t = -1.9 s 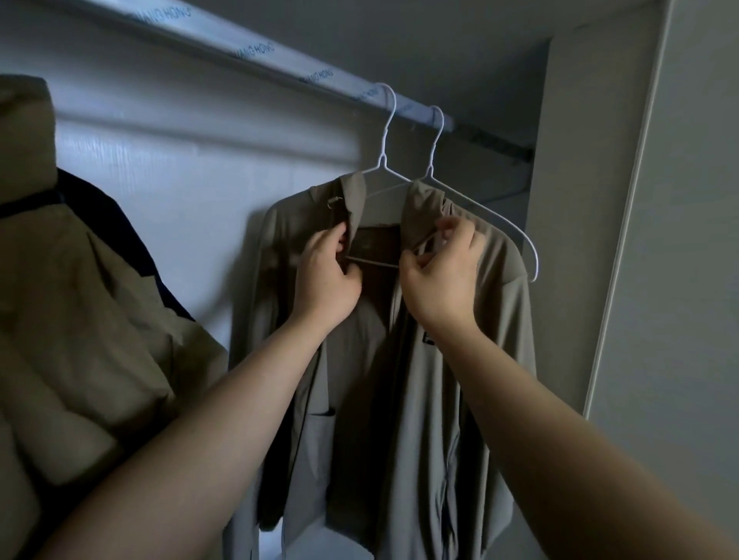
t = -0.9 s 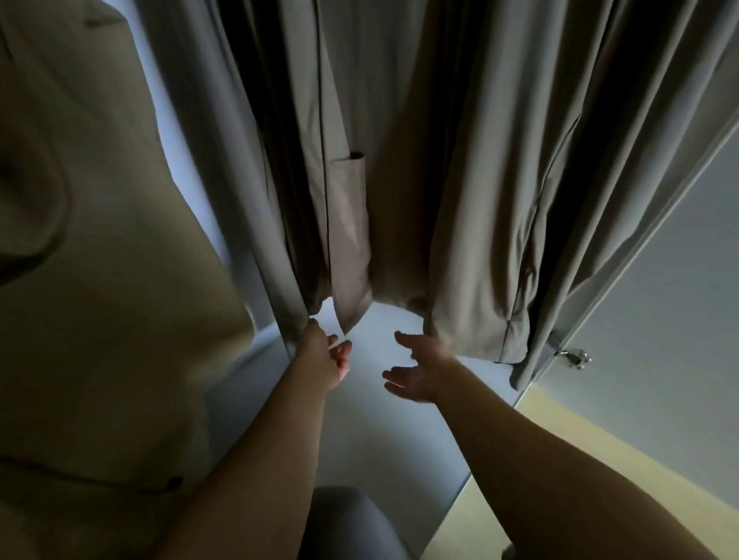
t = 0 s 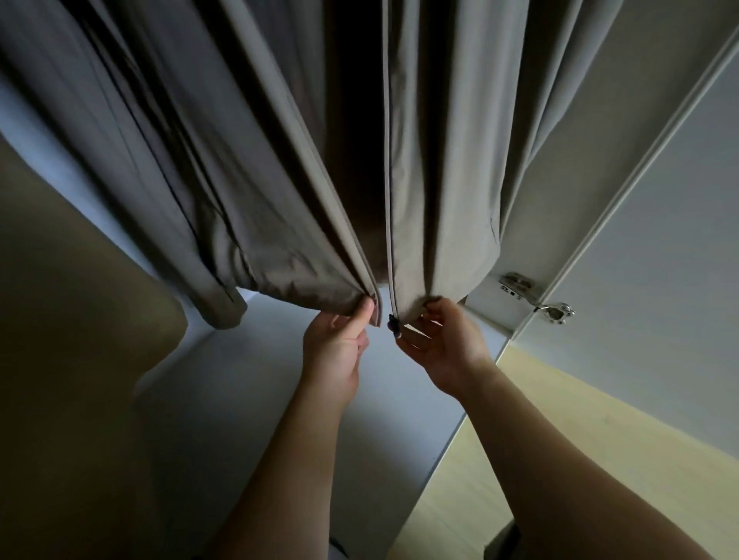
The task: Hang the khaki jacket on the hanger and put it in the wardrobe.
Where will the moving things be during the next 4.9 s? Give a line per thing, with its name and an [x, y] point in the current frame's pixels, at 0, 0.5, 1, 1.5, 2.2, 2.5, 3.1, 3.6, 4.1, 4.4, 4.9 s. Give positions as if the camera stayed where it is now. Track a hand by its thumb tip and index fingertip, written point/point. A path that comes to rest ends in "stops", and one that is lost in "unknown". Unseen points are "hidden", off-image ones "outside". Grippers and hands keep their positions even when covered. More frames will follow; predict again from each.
khaki zip jacket: [369, 127] [373, 156] [376, 177] [375, 167] [376, 160] [378, 168] [379, 176] [380, 185] [379, 185] [369, 185] [355, 192]
left hand: [368, 304]/[361, 322] [420, 292]/[407, 296] [395, 273]/[393, 290] [390, 266]/[388, 289] [382, 281]/[387, 281] [384, 284]/[391, 285] [388, 287]/[379, 302] [388, 292]/[372, 312] [386, 290]/[381, 307] [383, 291]/[381, 288] [377, 296]/[384, 308]
right hand: [421, 310]/[416, 316] [410, 291]/[392, 297] [402, 297]/[394, 305] [403, 308]/[402, 313] [399, 295]/[402, 299] [397, 297]/[398, 298] [398, 293]/[399, 295] [400, 300]/[400, 303] [400, 293]/[401, 317] [396, 287]/[397, 302] [391, 261]/[394, 285]

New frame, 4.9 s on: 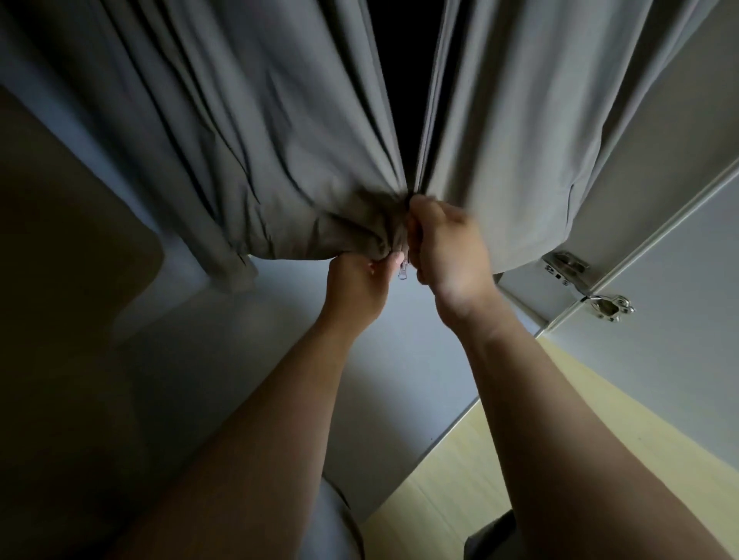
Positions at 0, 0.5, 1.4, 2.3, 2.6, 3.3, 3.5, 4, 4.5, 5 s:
khaki zip jacket: [381, 115] [376, 125] outside hidden hidden hidden hidden hidden hidden hidden
left hand: [394, 253]/[400, 268] [408, 242]/[401, 249] [390, 180]/[373, 214] outside outside unknown
right hand: [414, 210]/[412, 239] [416, 183]/[414, 230] [396, 131]/[394, 150] unknown

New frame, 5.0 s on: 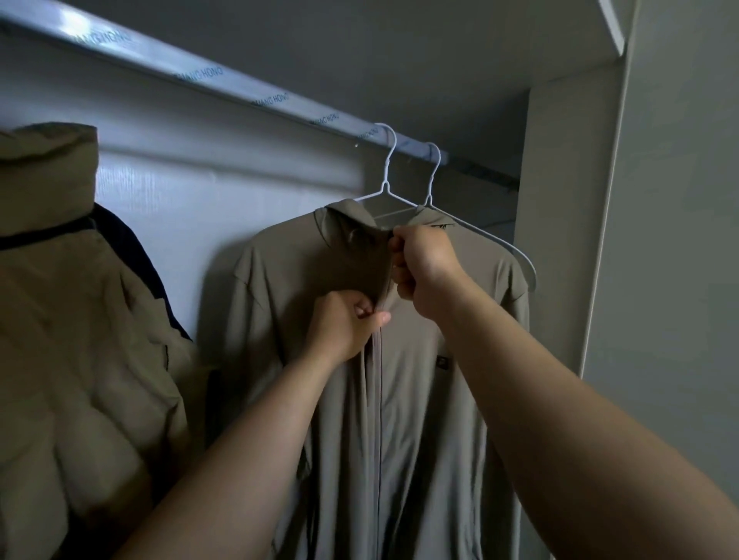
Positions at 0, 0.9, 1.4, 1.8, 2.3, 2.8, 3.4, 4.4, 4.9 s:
khaki zip jacket: [379, 387] [372, 360] [374, 336] [383, 330] [372, 320] [377, 314] [372, 317] [381, 347] [378, 353]
left hand: [387, 313]/[362, 323] [313, 212]/[312, 234] [346, 188]/[327, 205] [345, 207]/[340, 202] [311, 187]/[308, 190] [316, 215]/[315, 208] [311, 215]/[309, 209] [270, 224]/[279, 248] [255, 261]/[255, 286]
right hand: [400, 247]/[402, 246] [447, 217]/[453, 230] [432, 205]/[445, 227] [443, 191]/[446, 199] [439, 180]/[441, 177] [440, 195]/[447, 197] [445, 218]/[456, 220] [451, 199]/[461, 231] [476, 214]/[483, 258]

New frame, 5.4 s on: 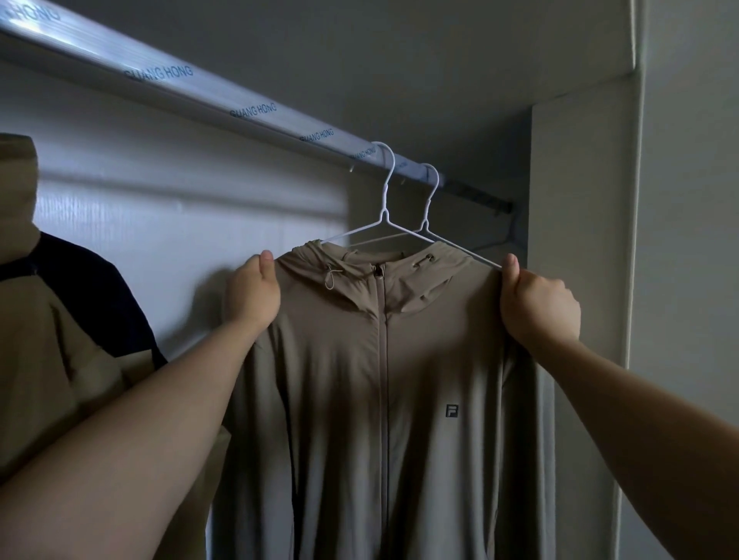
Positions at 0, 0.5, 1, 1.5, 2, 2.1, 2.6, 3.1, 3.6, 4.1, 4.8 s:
khaki zip jacket: [385, 404] [388, 401] [388, 404] [384, 402] [369, 413] [356, 417] [269, 440] [241, 472] [153, 367] stops
white wire hanger: [383, 233] [386, 232] [384, 233] [385, 229] [356, 223] [333, 220] [199, 207] [134, 207] [109, 195] [109, 195] hidden
white wire hanger: [430, 236] [430, 236] [430, 236] [430, 236] [430, 236] [430, 236] [430, 236] [430, 236] [430, 236] [459, 282] [476, 251]
left hand: [263, 250]/[266, 269] [257, 258]/[254, 278] [273, 241]/[271, 272] [305, 209]/[308, 230] [347, 189]/[340, 218] [317, 182]/[315, 212] [168, 152]/[179, 195] [83, 138]/[102, 194] [389, 123]/[380, 139] [445, 241]/[441, 246] [471, 210]/[485, 208]
right hand: [508, 258]/[518, 303] [516, 262]/[527, 302] [478, 242]/[494, 281] [469, 241]/[479, 266] [426, 254]/[435, 278] [408, 261]/[420, 284] [300, 254]/[309, 267] [240, 260]/[247, 279] [430, 206]/[422, 252] [533, 291]/[541, 287] [571, 251]/[553, 267]

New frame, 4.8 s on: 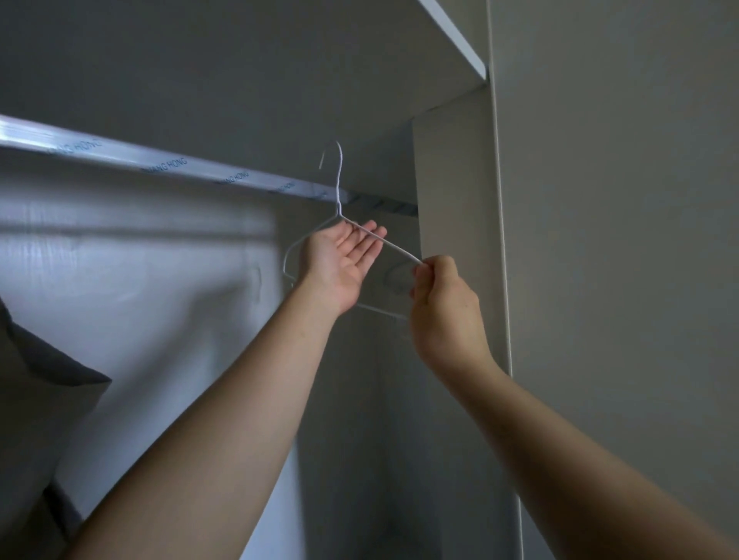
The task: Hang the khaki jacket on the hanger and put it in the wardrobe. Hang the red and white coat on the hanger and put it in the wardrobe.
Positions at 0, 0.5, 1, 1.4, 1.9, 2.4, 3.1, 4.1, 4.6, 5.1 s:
white wire hanger: [364, 266] [539, 446] hidden hidden hidden hidden hidden hidden hidden hidden
left hand: [348, 226]/[367, 222] [502, 392]/[520, 375] unknown
right hand: [429, 263]/[418, 279] outside/[720, 463] unknown

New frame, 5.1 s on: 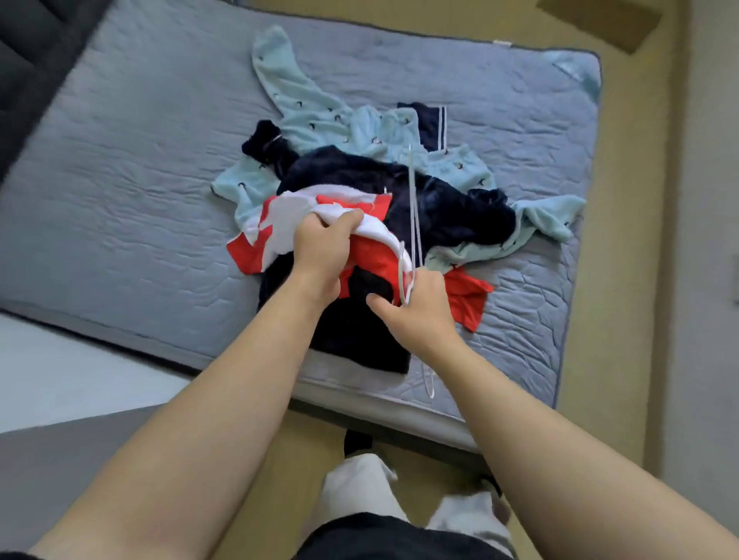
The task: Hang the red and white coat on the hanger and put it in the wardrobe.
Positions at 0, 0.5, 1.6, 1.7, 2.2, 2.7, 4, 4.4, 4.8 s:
white wire hanger: [417, 271] [574, 208] [680, 398] outside outside outside [681, 373] [710, 354] outside
red and white coat: [341, 248] [394, 278] [421, 362] [427, 354] [443, 377] [433, 399] [462, 346] [451, 347] [464, 342]
left hand: [359, 215]/[356, 217] outside/[456, 73] [424, 421]/[400, 405] [413, 402]/[393, 388] [528, 543]/[499, 373] [540, 423]/[501, 380] [358, 379]/[384, 360] [352, 273]/[425, 330] [380, 375]/[310, 296]
right hand: [370, 292]/[402, 302] [469, 241]/[501, 195] [626, 400]/[586, 308] [674, 371]/[685, 332] [729, 347]/[719, 294] [665, 403]/[682, 370] [679, 323]/[666, 258] [671, 325]/[661, 254] [729, 331]/[705, 265]

